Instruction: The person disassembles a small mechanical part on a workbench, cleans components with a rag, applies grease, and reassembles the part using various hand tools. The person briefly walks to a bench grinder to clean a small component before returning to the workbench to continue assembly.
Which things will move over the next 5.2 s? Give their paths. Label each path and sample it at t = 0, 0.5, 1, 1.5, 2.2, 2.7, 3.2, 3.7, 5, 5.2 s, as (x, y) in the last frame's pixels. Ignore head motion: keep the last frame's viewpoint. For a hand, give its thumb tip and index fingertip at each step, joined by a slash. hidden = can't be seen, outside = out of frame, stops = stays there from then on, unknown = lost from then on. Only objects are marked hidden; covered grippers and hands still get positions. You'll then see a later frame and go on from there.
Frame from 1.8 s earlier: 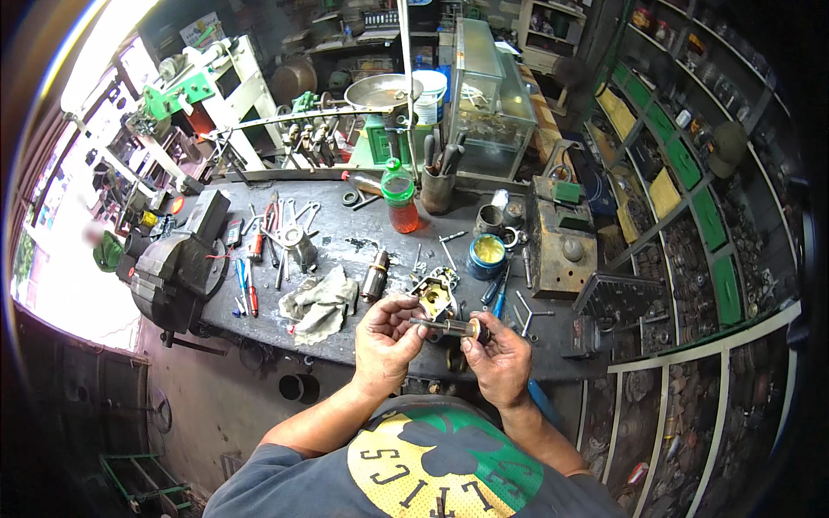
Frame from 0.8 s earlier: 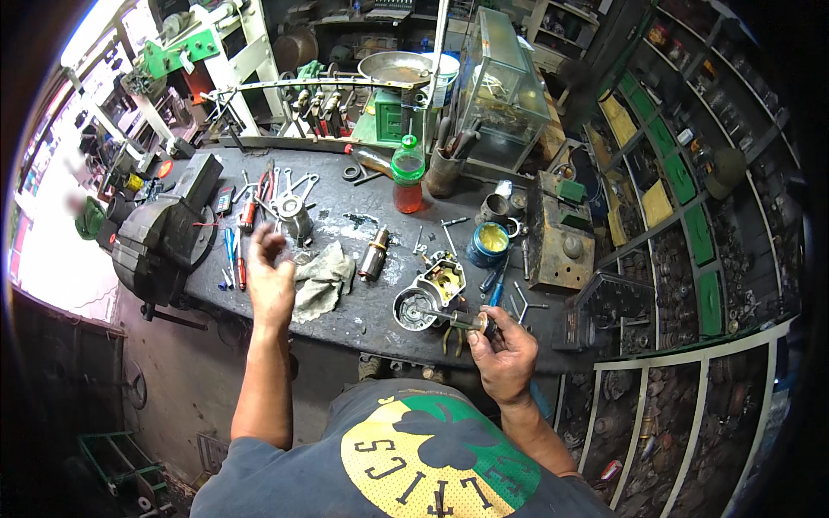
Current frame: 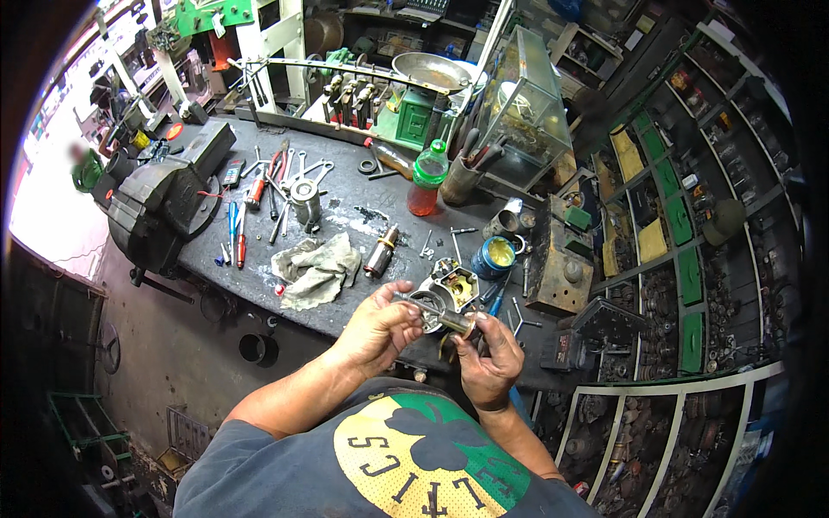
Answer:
metal plunger shaft with copper disc: (452, 320) (485, 301) (482, 296) (483, 292) (458, 284) stops
grey cloth rag: (316, 269) (316, 269) (316, 269) (316, 269) (316, 269) (316, 269) (316, 269) (316, 269) (327, 265) (411, 250)
left hand: (413, 305)/(409, 281) (314, 249)/(314, 243) (377, 282)/(343, 224) (332, 315)/(322, 287) (337, 322)/(337, 301) (330, 333)/(327, 313) (325, 340)/(322, 319) (327, 325)/(323, 300) (295, 257)/(318, 233) (387, 262)/(380, 224)
right hand: (456, 335)/(475, 313) (485, 317)/(486, 297) (487, 310)/(484, 294) (490, 302)/(499, 278) (459, 308)/(457, 281) (460, 293)/(470, 257) (476, 281)/(471, 264) (461, 325)/(462, 316) (471, 236)/(473, 223) (401, 288)/(405, 251)

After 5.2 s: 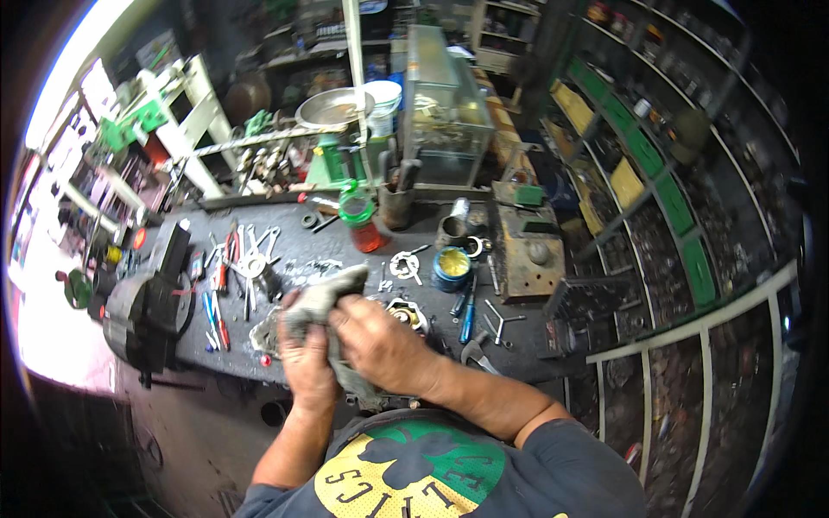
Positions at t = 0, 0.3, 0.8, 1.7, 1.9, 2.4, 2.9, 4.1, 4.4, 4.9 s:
aluminium starter motor housing: (405, 320) (405, 320) (405, 320) (405, 320) (405, 320) (405, 320) (405, 320) (390, 334) (405, 332) (392, 345)
silver cover cap with yellow dot: hidden hidden hidden (391, 352) (392, 350) hidden hidden (403, 313) (404, 316) (378, 340)
grey cloth rag: (324, 311) (329, 364) (359, 355) (396, 367) (385, 364) (369, 328) (360, 348) (290, 342) stops
left hand: (313, 325)/(303, 289) (315, 345)/(319, 332) (382, 377)/(348, 343) (366, 361)/(367, 351) (383, 379)/(330, 321) (315, 352)/(332, 312) (289, 345)/(332, 314) (407, 352)/(376, 297) (414, 335)/(392, 295) (391, 361)/(380, 314)
right hand: (340, 341)/(327, 308) (336, 383)/(333, 357) (373, 374)/(390, 370) (373, 348)/(381, 349) (373, 361)/(378, 338) (348, 382)/(343, 357) (357, 379)/(349, 364) (411, 298)/(413, 288) (440, 306)/(437, 298) (406, 366)/(405, 325)

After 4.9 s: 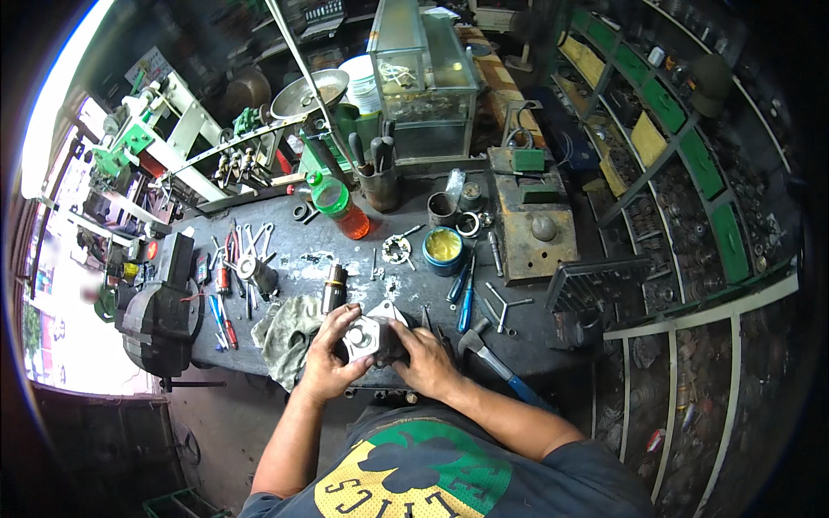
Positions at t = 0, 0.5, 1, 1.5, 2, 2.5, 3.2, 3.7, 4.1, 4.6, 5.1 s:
aluminium starter motor housing: (372, 343) (371, 347) (381, 355) (386, 344) (393, 340) (392, 338) (379, 345) (382, 342) (389, 323) (392, 330) (393, 330)
silver cover cap with yellow dot: (361, 337) (373, 346) (380, 345) (383, 337) (389, 335) (388, 333) (379, 337) (383, 334) (387, 314) (393, 319) (395, 323)
left hand: (372, 360)/(357, 312) (377, 376)/(377, 323) (382, 372)/(382, 317) (389, 363)/(384, 309) (394, 360)/(389, 307) (394, 358)/(388, 306) (386, 364)/(379, 308) (386, 359)/(387, 306) (390, 339)/(389, 287) (397, 350)/(380, 293) (398, 350)/(376, 297)
right hand: (397, 361)/(392, 318) (383, 284)/(389, 275) (408, 309)/(403, 300) (408, 340)/(402, 329) (408, 339)/(404, 324) (409, 334)/(420, 323) (390, 340)/(405, 329) (401, 339)/(414, 331) (394, 313)/(408, 304) (405, 320)/(422, 312) (386, 274)/(379, 269)

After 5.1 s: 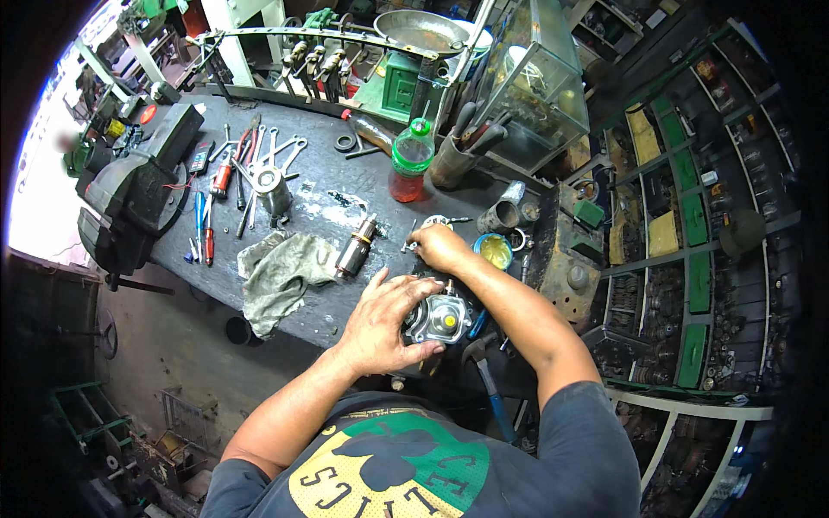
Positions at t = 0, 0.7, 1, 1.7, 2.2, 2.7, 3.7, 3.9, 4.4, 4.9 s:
aluminium starter motor housing: (434, 324) (427, 316) (426, 309) (429, 311) (427, 308) (419, 311) (413, 320) (412, 318) (425, 321) (429, 317)
silver cover cap with yellow dot: (446, 320) (442, 316) (442, 310) hidden hidden hidden (429, 323) (428, 326) (440, 322) (444, 315)
left hand: (436, 347)/(436, 286) (424, 351)/(432, 279) (429, 343)/(432, 272) (437, 340)/(433, 276) (438, 335)/(420, 252) (430, 336)/(406, 239) (424, 348)/(402, 253) (425, 350)/(399, 251) (419, 349)/(424, 282) (423, 342)/(427, 279)
right hand: (414, 250)/(408, 241) (446, 243)/(447, 231) (444, 298)/(442, 288) (439, 291)/(449, 284) (426, 287)/(445, 276) (424, 287)/(445, 285) (412, 298)/(428, 285) (410, 296)/(432, 290) (401, 245)/(398, 241) (447, 258)/(445, 247)

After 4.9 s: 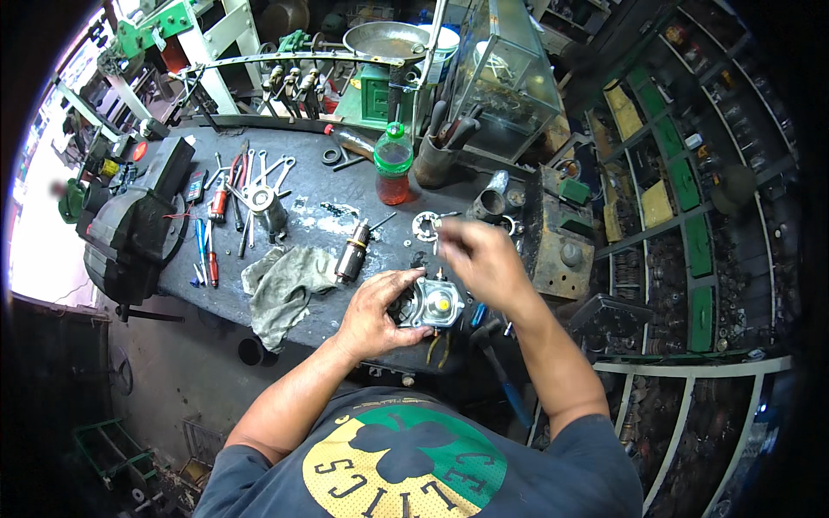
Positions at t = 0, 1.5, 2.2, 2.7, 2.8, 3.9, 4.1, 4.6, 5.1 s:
Y-shaped socket wrench: hidden (517, 314) (517, 314) (517, 314) (517, 314) (511, 301) (503, 299) (512, 287) (440, 268)
left hand: (424, 332)/(420, 271) (411, 315)/(406, 261) (418, 316)/(413, 262) (418, 317)/(417, 262) (418, 317)/(417, 262) (406, 281)/(406, 250) (413, 273)/(414, 248) (427, 277)/(429, 247) (441, 290)/(442, 263)
right hand: (435, 248)/(432, 237) (400, 325)/(412, 316) (410, 323)/(422, 313) (407, 320)/(424, 315) (408, 317)/(424, 313) (506, 306)/(512, 303) (502, 307)/(510, 301) (508, 292)/(502, 282) (452, 292)/(442, 284)

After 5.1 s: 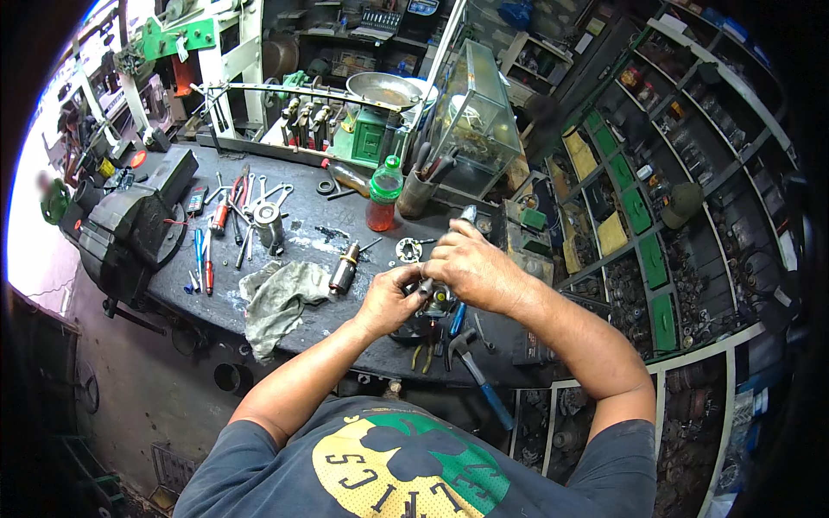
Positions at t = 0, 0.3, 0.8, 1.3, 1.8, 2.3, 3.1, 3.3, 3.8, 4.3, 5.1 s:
Y-shaped socket wrench: (427, 269) (420, 256) (423, 266) (426, 261) (427, 274) (424, 264) (423, 265) (419, 257) (423, 267) (404, 253) (416, 265)
left hand: (428, 290)/(428, 269) (419, 274)/(422, 263) (423, 275)/(425, 268) (419, 277)/(422, 267) stops
right hand: (441, 281)/(433, 275) (426, 242)/(418, 227) (437, 258)/(425, 252) (424, 254)/(437, 252) (427, 257)/(433, 251) (425, 253)/(430, 244) (418, 246)/(426, 239) (414, 256)/(430, 251) (427, 249)/(408, 238) (427, 272)/(431, 265) (423, 267)/(432, 257)

